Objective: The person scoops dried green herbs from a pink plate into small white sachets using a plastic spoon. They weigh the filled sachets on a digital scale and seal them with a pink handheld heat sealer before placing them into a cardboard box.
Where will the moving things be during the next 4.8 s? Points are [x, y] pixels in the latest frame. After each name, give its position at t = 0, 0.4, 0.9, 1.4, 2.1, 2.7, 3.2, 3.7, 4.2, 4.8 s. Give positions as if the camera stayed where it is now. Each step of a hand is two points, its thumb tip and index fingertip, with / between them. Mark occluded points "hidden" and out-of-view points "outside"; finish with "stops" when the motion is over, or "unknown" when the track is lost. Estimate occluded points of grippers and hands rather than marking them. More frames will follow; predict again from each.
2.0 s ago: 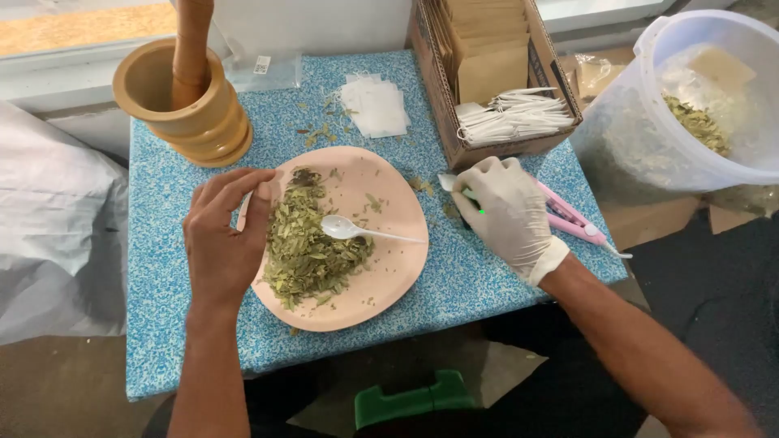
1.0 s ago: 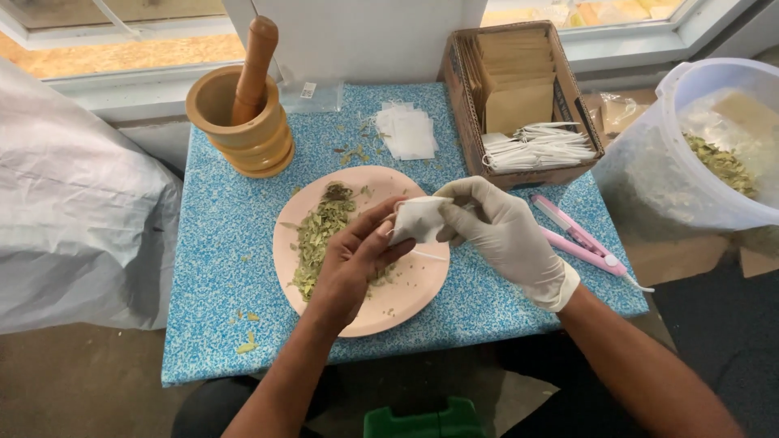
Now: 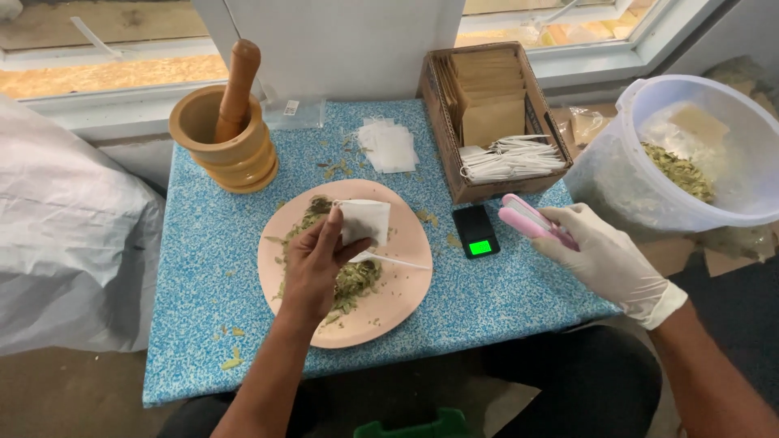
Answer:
pink handheld heat sealer: [539, 224] [414, 210] [390, 212] [395, 211] [388, 219] [390, 215] [387, 208] [385, 209] [383, 204] [391, 208]
left hand: [336, 216]/[361, 218] [323, 210]/[349, 200] [322, 205]/[349, 197] [324, 208]/[354, 199] [329, 211]/[345, 212] [325, 208]/[343, 211] [353, 226]/[357, 222] [354, 228]/[357, 225] [354, 223]/[354, 218] [353, 222]/[358, 215]
right hand: [537, 241]/[536, 216] [417, 222]/[411, 208] [397, 229]/[389, 198] [390, 230]/[384, 203] [388, 235]/[384, 212] [393, 232]/[386, 210] [397, 226]/[386, 207] [395, 228]/[384, 202] [394, 221]/[384, 191] [390, 221]/[380, 202]

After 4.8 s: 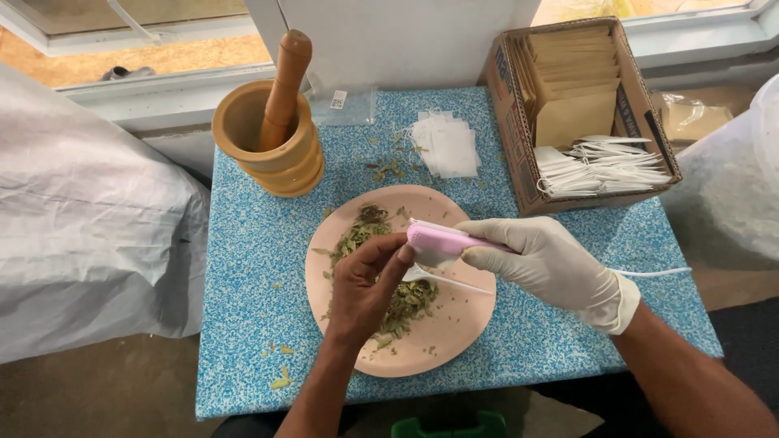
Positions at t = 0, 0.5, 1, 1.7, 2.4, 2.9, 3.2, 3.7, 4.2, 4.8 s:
filled white sachet: [435, 255] [435, 256] [435, 247] [434, 236] [448, 216] stops
pink handheld heat sealer: [461, 242] [465, 231] [469, 231] [459, 220] [480, 201] [491, 207] [488, 209] [487, 208] [486, 206] [483, 212]
left hand: [412, 248]/[417, 239] [416, 252]/[418, 239] [424, 256]/[427, 230] [420, 231]/[422, 219] [433, 207]/[437, 196] [446, 211]/[445, 200] [441, 210]/[439, 202] [439, 210]/[441, 203] [442, 210]/[440, 198] [438, 209]/[436, 197]
right hand: [455, 250]/[442, 223] [467, 245]/[463, 213] [468, 247]/[464, 211] [460, 232]/[459, 197] [476, 212]/[474, 186] [474, 222]/[474, 184] [475, 220]/[474, 182] [480, 214]/[477, 177] [481, 215]/[479, 177] [479, 223]/[476, 186]

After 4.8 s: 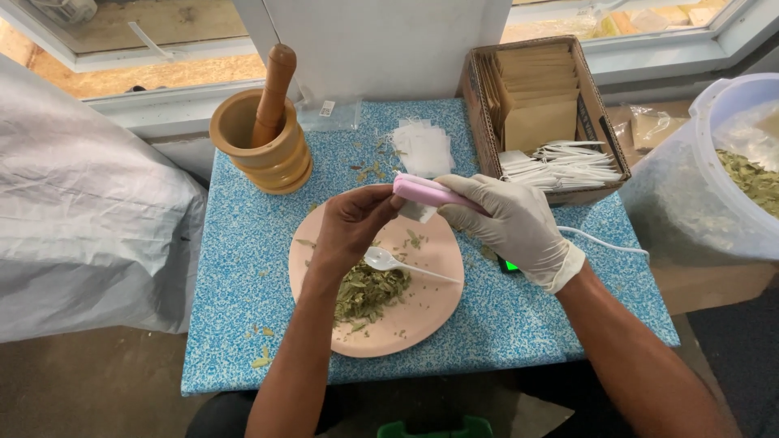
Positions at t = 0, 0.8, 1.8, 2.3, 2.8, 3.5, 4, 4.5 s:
filled white sachet: [416, 209] [416, 213] [346, 179] [340, 176] [346, 184] [427, 235] [421, 223] [534, 118]
pink handheld heat sealer: [439, 195] [439, 197] [534, 212] [548, 242] [566, 233] [600, 252] stops
left hand: [406, 198]/[407, 188] [406, 198]/[406, 192] [335, 183]/[335, 190] [328, 184]/[330, 182] [332, 190]/[336, 186] [405, 239]/[414, 230] [408, 227]/[415, 221] [341, 193]/[349, 178]
right hand: [442, 210]/[441, 177] [432, 211]/[436, 183] [516, 225]/[523, 206] [540, 255]/[552, 230] [558, 251]/[573, 231] [454, 276]/[454, 187] [425, 231]/[412, 219] [557, 108]/[549, 101]

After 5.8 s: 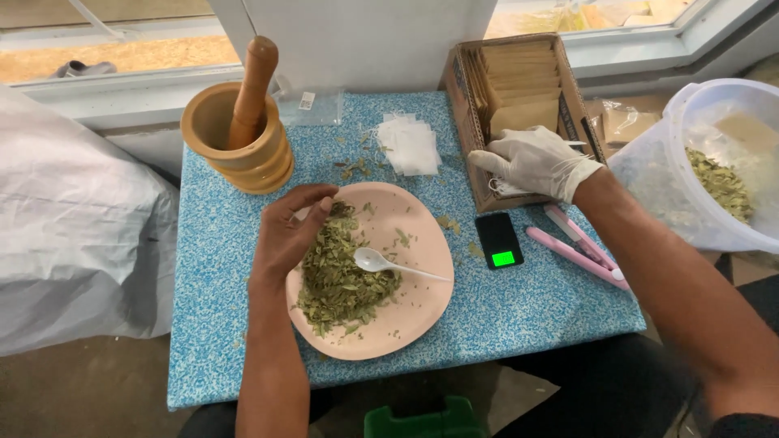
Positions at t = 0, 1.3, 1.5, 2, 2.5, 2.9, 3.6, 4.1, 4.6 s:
empty white sachet: hidden hidden hidden [413, 150] [412, 147] [411, 119] [392, 229] [396, 231] [407, 229]
left hand: [329, 197]/[336, 186] [317, 193]/[328, 184] [313, 191]/[328, 184] [312, 191]/[326, 184] [307, 190]/[321, 183] [315, 187]/[324, 174] [391, 221]/[392, 217] [391, 225]/[393, 199] [403, 236]/[402, 227]
right hand: [471, 157]/[499, 169] [483, 161]/[483, 156] [488, 148]/[483, 141] [433, 166]/[437, 144] [429, 154]/[437, 154] [430, 124]/[429, 113] [409, 216]/[403, 203] [404, 235]/[404, 217] [423, 234]/[413, 228]

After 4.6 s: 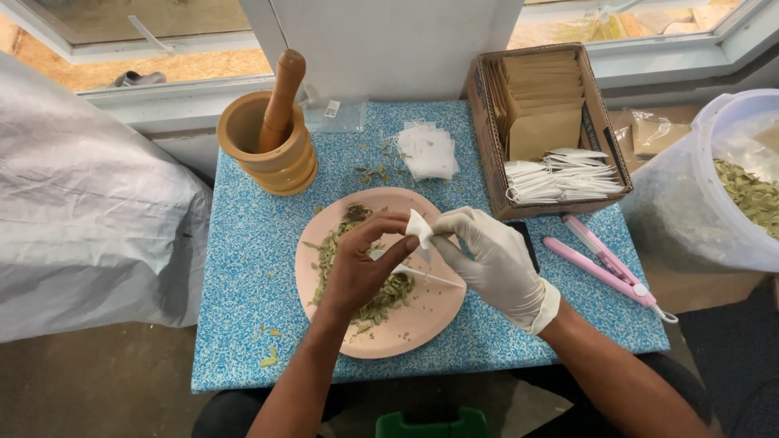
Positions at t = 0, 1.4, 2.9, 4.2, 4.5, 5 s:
empty white sachet: [420, 232] [416, 239] [419, 209] [394, 232] [403, 251] [392, 259]
left hand: [417, 239]/[416, 231] [412, 239]/[415, 225] [385, 241]/[389, 188] [384, 233]/[387, 211] [389, 230]/[403, 222] [401, 237]/[399, 220]
right hand: [436, 238]/[426, 231] [457, 214]/[445, 193] [447, 225]/[446, 220] [428, 236]/[421, 215] [413, 251]/[413, 220] [398, 276]/[402, 243]

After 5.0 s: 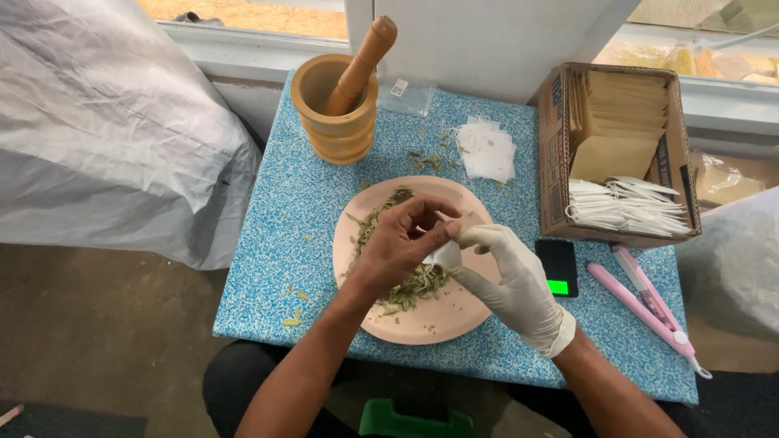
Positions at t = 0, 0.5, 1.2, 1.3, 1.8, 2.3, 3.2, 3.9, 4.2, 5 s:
empty white sachet: [447, 249] [473, 234] [458, 251] [455, 251] [464, 237] [451, 251] [376, 213] [364, 207] stops
white plastic spoon: [465, 271] [465, 271] [465, 271] [465, 271] [465, 271] [465, 271] [465, 271] [487, 244] [480, 261] [464, 268]
left hand: [461, 229]/[460, 212] [482, 271]/[477, 201] [472, 248]/[478, 219] [471, 251]/[475, 222] [461, 252]/[470, 201] [434, 249]/[455, 233] [388, 231]/[393, 184] [375, 219]/[378, 186] stops
right hand: [447, 267]/[457, 236] [474, 239]/[481, 231] [484, 242]/[475, 220] [485, 244]/[470, 229] [490, 236]/[486, 239] [483, 261]/[459, 252] [468, 259]/[466, 248] [508, 243]/[506, 241] [495, 257]/[499, 256] [479, 264]/[481, 266]

